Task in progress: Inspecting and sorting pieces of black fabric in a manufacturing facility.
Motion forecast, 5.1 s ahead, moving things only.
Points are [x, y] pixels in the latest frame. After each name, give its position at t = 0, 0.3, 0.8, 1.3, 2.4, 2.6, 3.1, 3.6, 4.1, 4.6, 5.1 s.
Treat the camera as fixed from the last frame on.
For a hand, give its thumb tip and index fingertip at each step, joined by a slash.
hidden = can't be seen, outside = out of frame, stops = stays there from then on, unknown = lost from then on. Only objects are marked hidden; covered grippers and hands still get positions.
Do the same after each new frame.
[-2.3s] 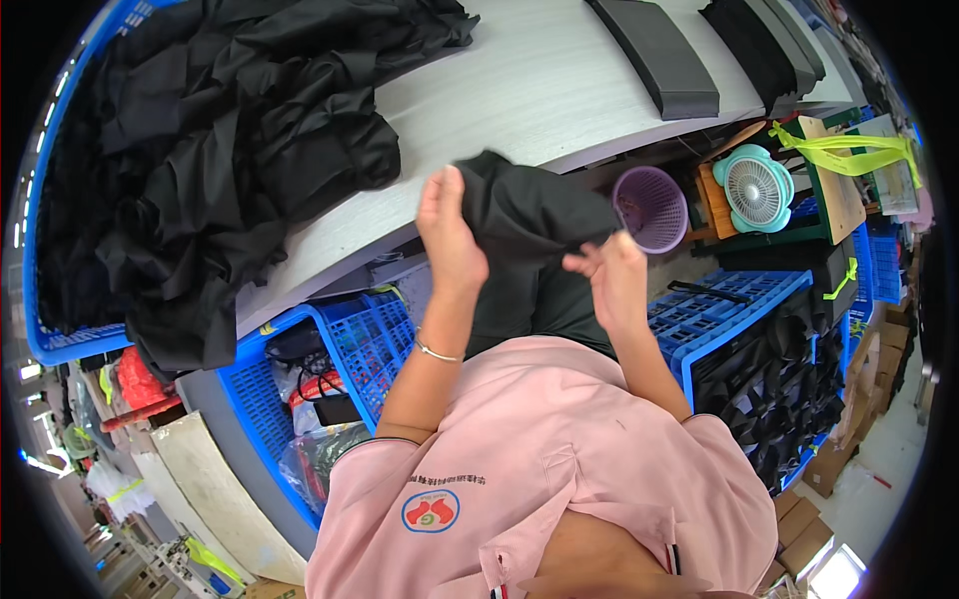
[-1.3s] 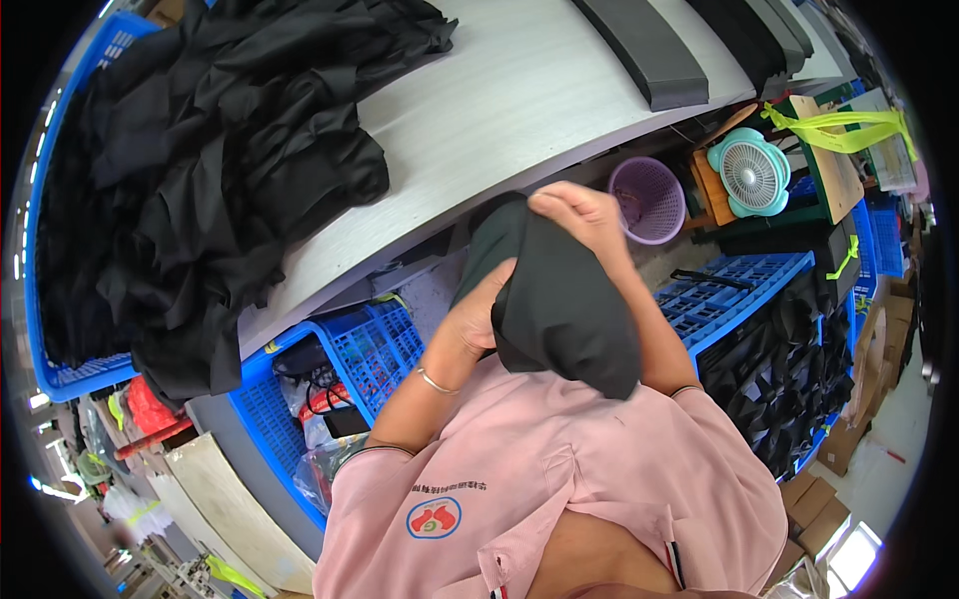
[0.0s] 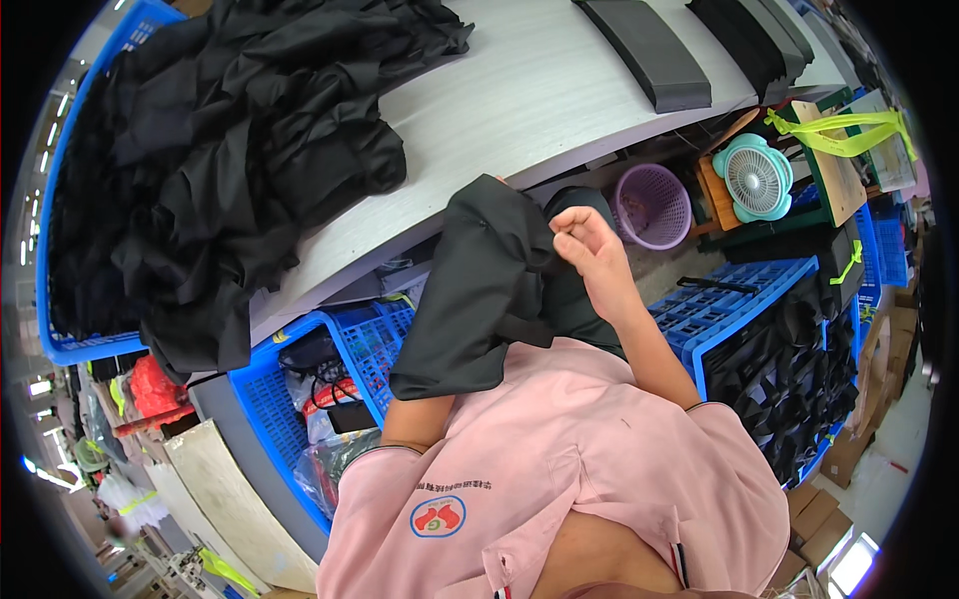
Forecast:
black fabric cover with strap: [472, 288] [463, 287] [500, 228] [481, 228] [525, 112] [527, 102] [524, 110] [504, 94] [514, 76] stops
dark gray insert panel: [653, 51] [653, 51] [653, 51] [653, 51] [653, 51] [653, 51] [653, 51] [653, 51] [653, 51] [643, 62] [588, 141]
left hand: [481, 170]/[496, 166] [492, 203]/[496, 183] [482, 231]/[504, 206] [465, 220]/[497, 199] [465, 137]/[491, 128] [486, 132]/[503, 116] [494, 158]/[487, 131] [457, 148]/[431, 116] [470, 135]/[449, 102] [517, 191]/[499, 164] [575, 192]/[598, 183]
right hand: [558, 233]/[554, 229] [531, 268]/[543, 284] [606, 151]/[593, 131] [561, 247]/[563, 243] [552, 153]/[547, 134] [556, 154]/[555, 130] [577, 125]/[542, 127] [569, 120]/[576, 105] [603, 86]/[616, 62] [630, 91]/[642, 86] [610, 218]/[619, 206]

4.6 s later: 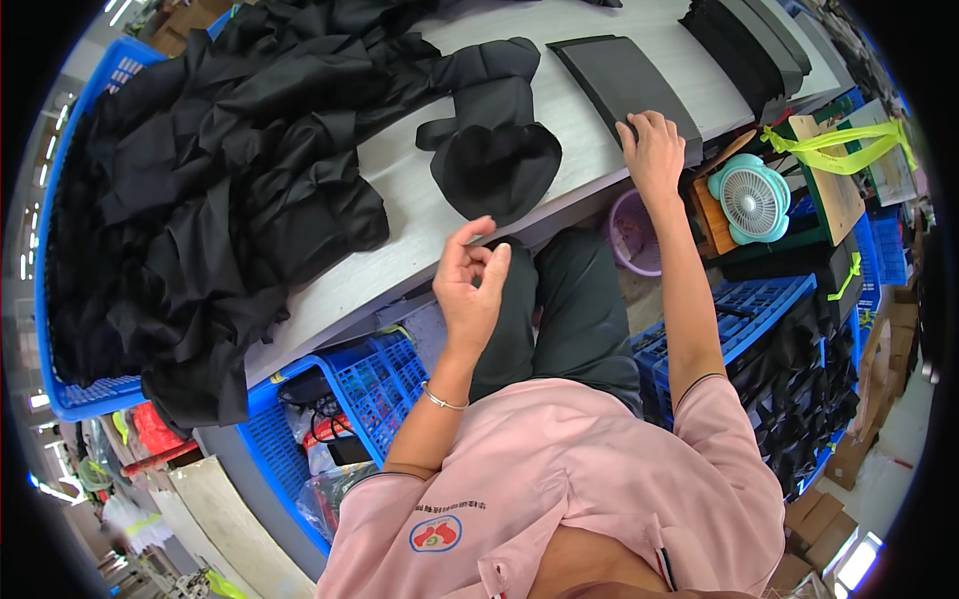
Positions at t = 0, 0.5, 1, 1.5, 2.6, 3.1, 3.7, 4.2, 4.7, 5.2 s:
black fabric cover with strap: [493, 132] [493, 132] [493, 132] [493, 132] [512, 194] [535, 201] [524, 205] [522, 199] [503, 175] [501, 172]
dark gray insert panel: [634, 93] [573, 194] [559, 276] [542, 257] hidden [553, 292] [550, 293] hidden hidden hidden
left hand: [500, 250]/[481, 222] [560, 250]/[587, 231] [579, 286]/[583, 259] [504, 237]/[477, 205] [551, 309]/[593, 296] [542, 290]/[505, 231] [522, 292]/[523, 243] [510, 301]/[498, 250] [476, 267]/[476, 243] [519, 272]/[524, 280]
right hand: [620, 125]/[632, 119] [596, 278]/[605, 264] [608, 333]/[606, 334] [574, 304]/[570, 272] [531, 276]/[527, 241] [561, 202]/[544, 192] [551, 214]/[529, 210] [547, 205]/[530, 193] [509, 247]/[501, 226] [495, 273]/[476, 237]

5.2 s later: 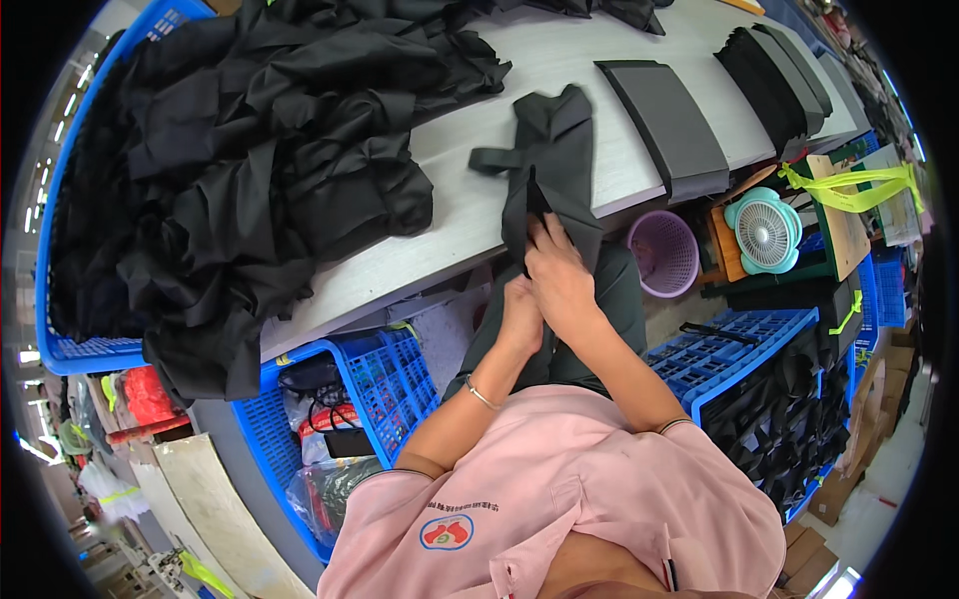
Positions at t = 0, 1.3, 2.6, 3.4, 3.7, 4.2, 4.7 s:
black fabric cover with strap: [550, 172] [516, 260] [534, 315] [545, 298] [565, 306] [515, 265] [541, 284]
left hand: [548, 274]/[553, 282] [505, 277]/[496, 259] [516, 309]/[518, 280] [527, 309]/[524, 282] [537, 322]/[532, 295] [496, 277]/[485, 257] [516, 296]/[505, 273]
right hand: [528, 271]/[514, 233] [549, 365]/[543, 360] [548, 318]/[535, 303] [581, 276]/[578, 282] [587, 294]/[590, 294] [599, 337]/[620, 301] [649, 286]/[638, 279]

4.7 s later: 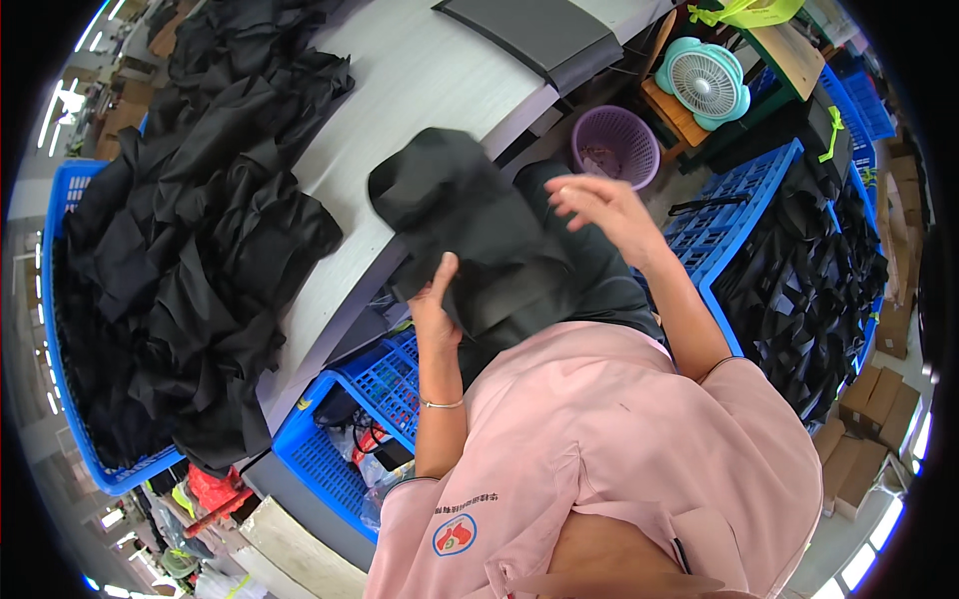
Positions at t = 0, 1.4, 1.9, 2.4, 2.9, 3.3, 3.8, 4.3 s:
black fabric cover with strap: [472, 237] [723, 232] [751, 256] [746, 280] hidden hidden hidden hidden
black fabric cover with strap: [292, 240] [292, 240] [292, 240] [292, 240] [277, 243] [353, 234] [410, 175] [487, 194]
left hand: [452, 259]/[436, 242] [487, 270]/[483, 251] [485, 275]/[485, 261] [405, 270]/[388, 258] [318, 267]/[303, 261] [396, 263]/[339, 257] [431, 195]/[424, 187] [544, 265]/[544, 260]
right hand: [572, 190]/[559, 188] [736, 238]/[735, 243] [735, 266]/[753, 248] [749, 267]/[758, 267] [519, 208]/[507, 179] [434, 223]/[415, 211] [499, 209]/[506, 186] [489, 239]/[471, 220]

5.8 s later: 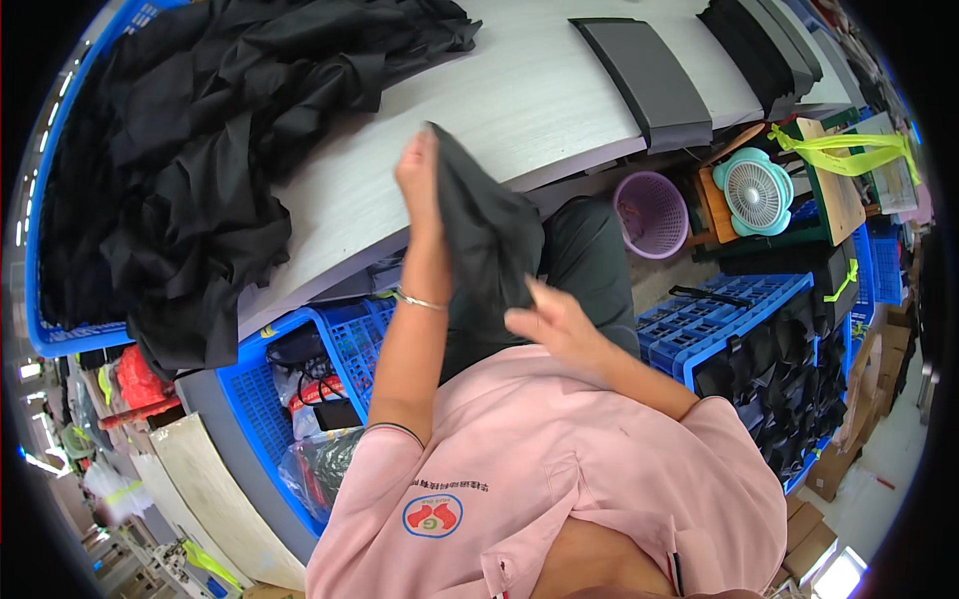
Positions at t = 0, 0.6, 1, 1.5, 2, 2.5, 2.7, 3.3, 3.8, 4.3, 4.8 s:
black fabric cover with strap: [485, 232] [530, 264] [568, 327] [466, 275] [477, 287] [485, 249] [504, 268] [470, 223] [480, 137] [491, 122] [497, 118]
left hand: [436, 130]/[453, 142] [497, 197]/[512, 217] [545, 305]/[566, 290] [504, 214]/[489, 171] [491, 217]/[481, 177] [530, 253]/[537, 201] [542, 264]/[554, 226] [454, 231]/[461, 205] [419, 197]/[401, 180] [476, 167]/[482, 149] [516, 163]/[501, 138]
right hand: [518, 298]/[502, 283] [562, 215]/[557, 215] [468, 263]/[473, 273] [556, 238]/[552, 234] [567, 261]/[554, 264] [555, 239]/[590, 186] [562, 218]/[581, 188] [577, 209]/[592, 212] [572, 161]/[570, 150] [521, 168]/[525, 152] [524, 154]/[520, 150]

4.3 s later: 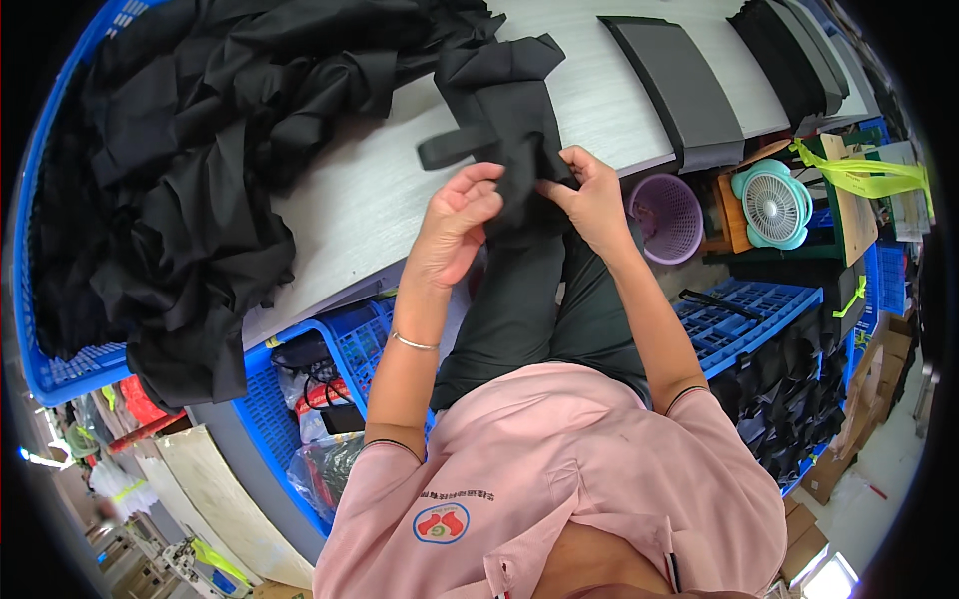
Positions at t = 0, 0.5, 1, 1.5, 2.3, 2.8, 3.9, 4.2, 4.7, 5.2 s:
black fabric cover with strap: [506, 135] [514, 132] [552, 118] [524, 120] [522, 122] [531, 114] [523, 119] stops
dark gray insert panel: [682, 84] [682, 84] [682, 84] [682, 84] [682, 84] [682, 84] [631, 158] [617, 274] [586, 289] [597, 284]
left hand: [492, 192]/[498, 169] [536, 188]/[520, 157] [519, 162]/[508, 142] [545, 178]/[540, 171] [474, 154]/[457, 135] [519, 170]/[491, 137] [599, 237]/[615, 213] [583, 272]/[638, 247] [598, 275]/[603, 253] [528, 267]/[540, 251]
right hand: [538, 186]/[543, 167] [544, 174]/[539, 167] [595, 139]/[602, 130] [558, 152]/[562, 138] [575, 157]/[585, 139] [571, 178]/[572, 148] [645, 235]/[656, 234] [624, 331]/[618, 328] [613, 326]/[638, 302] [650, 323]/[660, 305]

